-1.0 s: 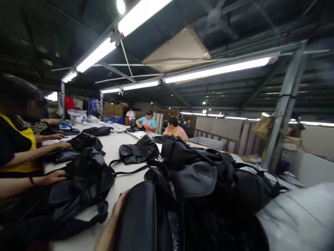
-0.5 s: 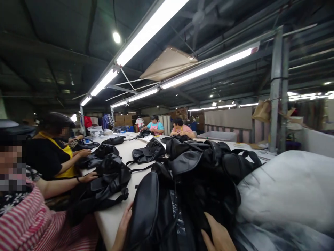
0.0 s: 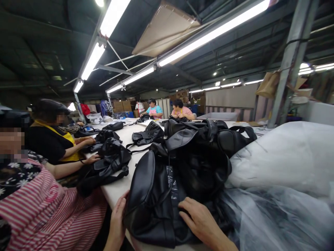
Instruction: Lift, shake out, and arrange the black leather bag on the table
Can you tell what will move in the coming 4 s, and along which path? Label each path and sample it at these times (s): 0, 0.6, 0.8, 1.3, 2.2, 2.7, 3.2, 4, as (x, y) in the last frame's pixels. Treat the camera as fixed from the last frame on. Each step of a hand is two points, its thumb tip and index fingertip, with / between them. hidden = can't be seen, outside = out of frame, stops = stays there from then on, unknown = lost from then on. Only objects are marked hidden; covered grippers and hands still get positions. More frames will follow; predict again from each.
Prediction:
black leather backpack: (175, 192) (176, 188) (173, 175) (162, 164) (166, 174) (167, 182) (167, 187) (163, 192)
left hand: (125, 197)/(129, 192) (159, 234)/(168, 220) (153, 201)/(158, 198) (126, 106)/(123, 109) (190, 140)/(186, 138) (167, 164)/(175, 154) (153, 169)/(164, 153) (152, 202)/(154, 197)
right hand: (183, 210)/(178, 208) (193, 195)/(188, 195) (200, 185)/(195, 180) (265, 165)/(250, 169) (170, 211)/(163, 191) (180, 206)/(173, 193) (175, 211)/(169, 201) (180, 194)/(177, 186)

